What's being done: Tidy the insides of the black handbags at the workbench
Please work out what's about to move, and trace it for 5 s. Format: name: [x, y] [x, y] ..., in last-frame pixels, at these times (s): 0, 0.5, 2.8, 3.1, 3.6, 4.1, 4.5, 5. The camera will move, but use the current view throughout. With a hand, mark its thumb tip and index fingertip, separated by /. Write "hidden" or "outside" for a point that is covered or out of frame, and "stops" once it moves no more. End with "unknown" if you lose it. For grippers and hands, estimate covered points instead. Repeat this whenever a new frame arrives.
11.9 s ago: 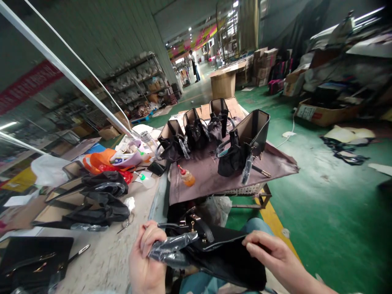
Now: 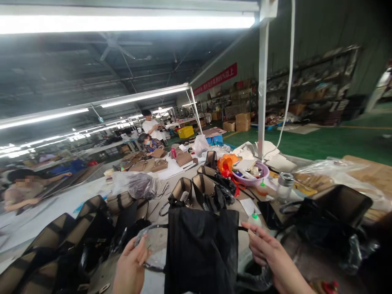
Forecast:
black handbag with loose black lining: [202, 252] [195, 262] [161, 271] [157, 268] [155, 272] [151, 272] [153, 269] [155, 265]
left hand: [145, 239]/[141, 239] [146, 242]/[145, 252] [136, 293]/[132, 280] outside/[132, 281] outside/[129, 286] outside/[131, 286] outside/[130, 285] [129, 292]/[131, 283]
right hand: [249, 229]/[242, 225] [232, 212]/[233, 214] [190, 250]/[190, 239] [159, 242]/[159, 231] [170, 254]/[167, 260] [136, 279]/[127, 279] [133, 285]/[136, 284] [134, 274]/[140, 275]

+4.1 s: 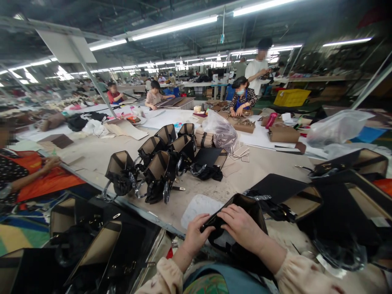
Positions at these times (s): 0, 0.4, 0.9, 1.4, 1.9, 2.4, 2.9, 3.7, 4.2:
black handbag with loose black lining: [238, 231] [240, 230] [242, 229] [241, 228] [241, 228] [242, 226] stops
right hand: [225, 224]/[218, 216] [219, 224]/[222, 225] [221, 216]/[224, 220] [221, 214]/[224, 218] [222, 216]/[225, 220] [223, 227]/[212, 221] [221, 223]/[214, 222] [219, 222]/[218, 226] [218, 220]/[219, 225]

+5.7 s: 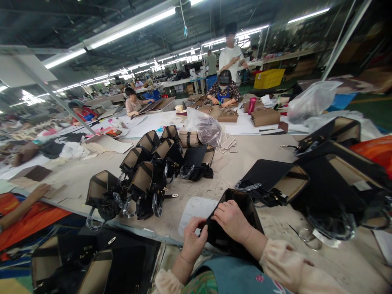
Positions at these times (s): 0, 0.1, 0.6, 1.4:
right hand: [213, 215]/[217, 217] [213, 215]/[217, 217] [219, 210]/[222, 213] [218, 208]/[221, 210]

